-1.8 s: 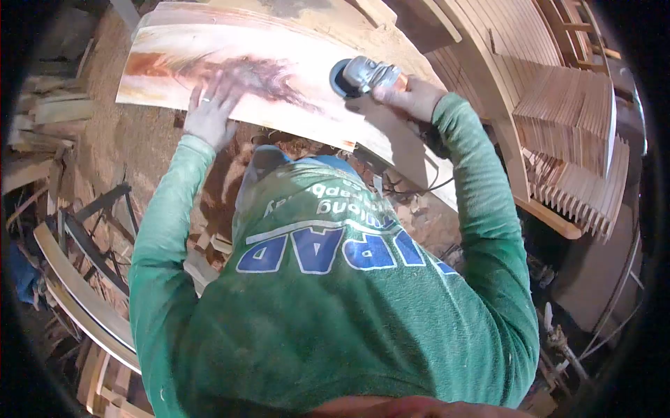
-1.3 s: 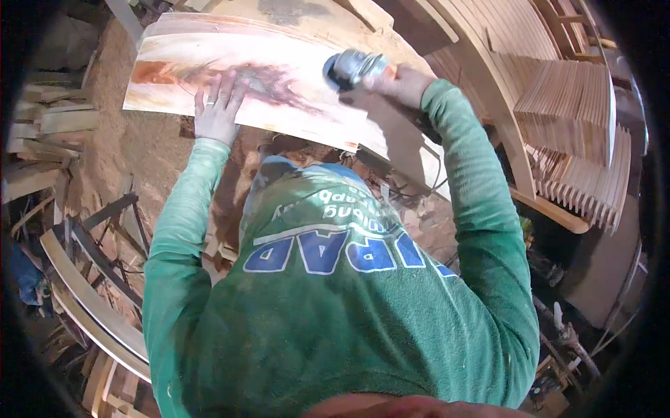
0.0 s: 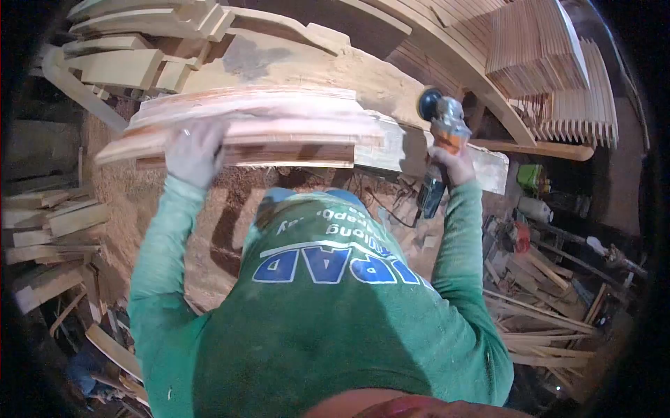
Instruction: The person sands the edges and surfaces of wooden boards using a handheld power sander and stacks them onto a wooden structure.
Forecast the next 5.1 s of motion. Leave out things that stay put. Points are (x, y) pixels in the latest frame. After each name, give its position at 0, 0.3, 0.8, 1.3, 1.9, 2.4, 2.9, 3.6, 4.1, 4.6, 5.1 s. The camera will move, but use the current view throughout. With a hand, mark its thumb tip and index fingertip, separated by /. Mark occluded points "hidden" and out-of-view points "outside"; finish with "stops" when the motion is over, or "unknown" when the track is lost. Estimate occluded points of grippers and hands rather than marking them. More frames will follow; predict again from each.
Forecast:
orange and silver handheld power sander: (447, 136) (448, 179) (383, 165) (373, 100) (368, 136) (356, 133) (374, 77) (337, 141) (363, 108) (374, 83) (349, 95)
wide wooden board with reddish grain: (241, 134) (251, 101) (258, 119) (250, 122) (253, 122) (252, 123) (254, 123) stops
left hand: (223, 146)/(223, 124) (256, 65)/(232, 65) (267, 85)/(255, 74) (260, 82)/(249, 74) stops
right hand: (434, 148)/(435, 136) (434, 190)/(438, 186) (381, 182)/(384, 172) (373, 114)/(383, 108) (371, 156)/(368, 135) (356, 155)/(350, 137) (367, 87)/(381, 95) (333, 163)/(339, 148) (360, 123)/(366, 113) (368, 93)/(379, 94) (342, 109)/(351, 102)

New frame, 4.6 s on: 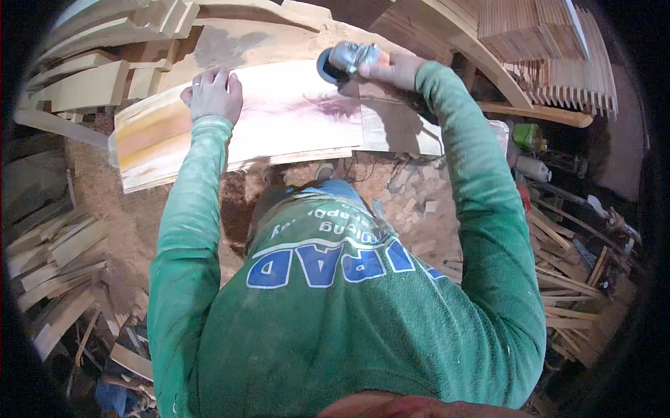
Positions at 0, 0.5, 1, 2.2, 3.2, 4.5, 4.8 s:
orange and silver handheld power sander: (364, 63) (338, 83) (369, 134) (464, 125) (402, 118) (369, 101) (377, 156)
wide wooden board with reddish grain: (241, 117) (240, 117) (241, 115) (116, 45) (237, 134) (242, 130) (246, 129)
right hand: (359, 76)/(370, 74) (333, 101)/(341, 88) (371, 159)/(366, 127) (460, 131)/(454, 124) (408, 135)/(399, 118) (367, 121)/(370, 104) (374, 179)/(376, 162)

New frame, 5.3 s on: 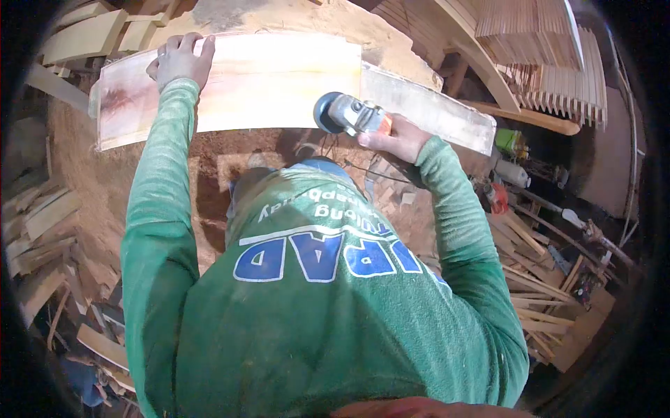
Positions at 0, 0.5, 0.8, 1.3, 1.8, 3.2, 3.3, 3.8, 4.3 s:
orange and silver handheld power sander: (365, 120) (373, 46) (370, 123) (358, 81) (366, 52) (446, 80) (455, 94) (461, 119) (398, 118)
wide wooden board with reddish grain: (232, 84) (232, 85) (234, 85) (232, 85) (230, 86) (237, 86) (237, 93) (287, 33) (245, 65)
left hand: (211, 41)/(196, 38) (209, 42)/(194, 40) (210, 41)/(194, 39) (210, 41)/(195, 40) (209, 41)/(195, 40) (271, 121)/(304, 94) (278, 131)/(312, 105) (344, 5)/outside (278, 30)/(267, 9)
right hand: (359, 140)/(357, 125) (368, 59)/(371, 58) (374, 151)/(369, 128) (356, 100)/(349, 84) (363, 63)/(364, 65) (438, 90)/(434, 83) (448, 102)/(443, 96) (471, 131)/(452, 124) (399, 139)/(394, 122)

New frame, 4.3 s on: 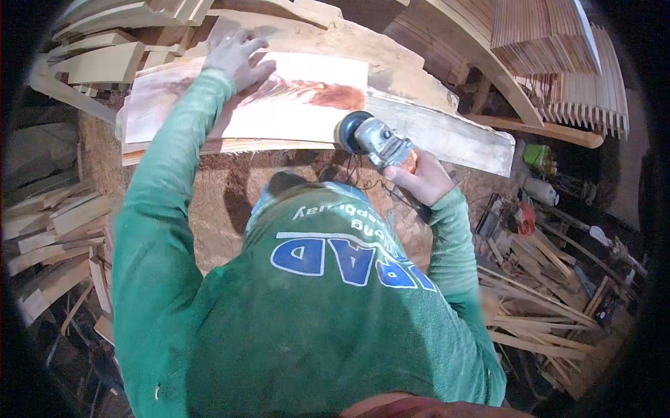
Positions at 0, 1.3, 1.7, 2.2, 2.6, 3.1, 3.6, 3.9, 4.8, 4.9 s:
orange and silver handheld power sander: (387, 149) (370, 57) (344, 143) (375, 85) (376, 87) (339, 130) (369, 116) (362, 103) (477, 150) (488, 142)
wide wooden board with reddish grain: (247, 99) (245, 99) (246, 99) (248, 97) (247, 97) (243, 96) (244, 96) (245, 93) (275, 70) (280, 68)
left hand: (272, 66)/(261, 44) (255, 68)/(246, 51) (255, 67)/(247, 48) (255, 68)/(246, 52) (255, 68)/(245, 51) (255, 68)/(245, 50) (257, 68)/(246, 50) (256, 68)/(247, 49) (271, 81)/(253, 52) (287, 84)/(263, 61)
right hand: (385, 172)/(386, 152) (363, 68)/(378, 71) (341, 162)/(352, 143) (367, 95)/(382, 93) (371, 103)/(381, 96) (336, 158)/(346, 134) (367, 136)/(372, 121) (360, 123)/(368, 107) (468, 153)/(466, 147) (479, 150)/(476, 142)

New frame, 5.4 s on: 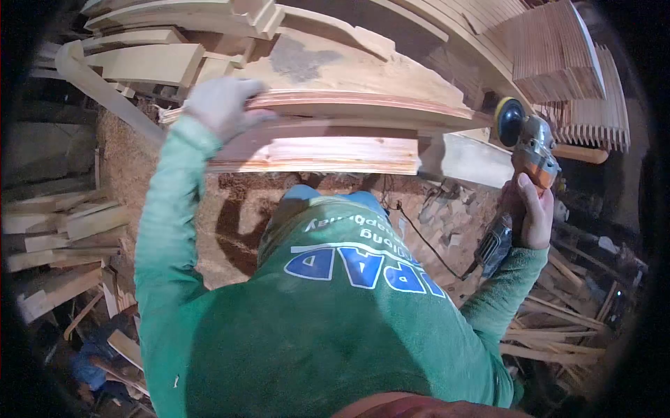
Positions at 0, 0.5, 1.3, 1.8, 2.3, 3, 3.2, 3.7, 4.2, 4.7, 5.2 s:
orange and silver handheld power sander: (530, 167) (357, 131) (166, 137) (250, 127) (439, 135) (470, 131) (359, 108) (177, 126) (276, 127) (485, 152) (538, 175)
wide wooden board with reddish grain: (319, 107) (290, 109) (320, 105) (244, 112) (330, 113) (324, 112) (285, 109) (358, 107) (244, 113) (351, 118) (343, 120)
left hand: (272, 115)/(258, 93) (203, 131)/(197, 107) (208, 135)/(210, 112) (202, 133)/(193, 112) (196, 131)/(195, 110) (198, 133)/(193, 114) (201, 129)/(192, 109) (197, 128)/(194, 106) (202, 127)/(196, 107) (199, 133)/(196, 119) (192, 139)/(187, 126)
right hand: (522, 174)/(516, 164) (339, 161)/(355, 140) (156, 170)/(179, 136) (234, 166)/(263, 123) (425, 161)/(436, 138) (460, 155)/(466, 130) (348, 147)/(361, 109) (168, 160)/(190, 121) (258, 169)/(308, 131) (475, 169)/(481, 153) (529, 177)/(527, 173)

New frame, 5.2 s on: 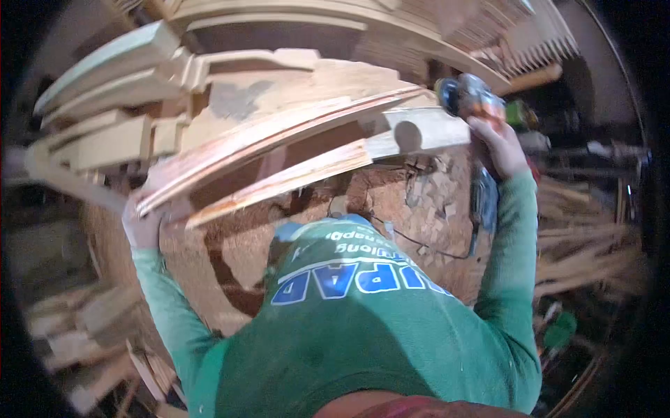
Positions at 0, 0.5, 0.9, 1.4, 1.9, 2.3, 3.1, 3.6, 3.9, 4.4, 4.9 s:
orange and silver handheld power sander: (481, 113) (287, 161) (360, 118) (484, 148) (469, 199) (478, 187) (402, 139) (223, 186) (163, 223) (182, 217) (319, 135)
wide wooden board with reddish grain: (283, 141) (315, 115) (291, 131) (309, 115) (318, 141) (312, 167) (257, 166) (214, 187) (189, 208) (189, 206) (270, 157)
left hand: (160, 204)/(152, 194) (202, 180)/(192, 157) (201, 180)/(194, 160) (211, 172)/(198, 151) (336, 126)/(313, 101) (324, 212)/(332, 163) (178, 222)/(169, 206) (186, 217)/(178, 201) stops
right hand: (472, 119)/(470, 116) (287, 203)/(310, 163) (356, 149)/(371, 129) (476, 160)/(473, 153) (463, 207)/(462, 204) (473, 198)/(471, 192) (402, 170)/(403, 135) (228, 227)/(237, 180) (171, 261)/(172, 215) (190, 253)/(192, 206) (319, 174)/(328, 133)

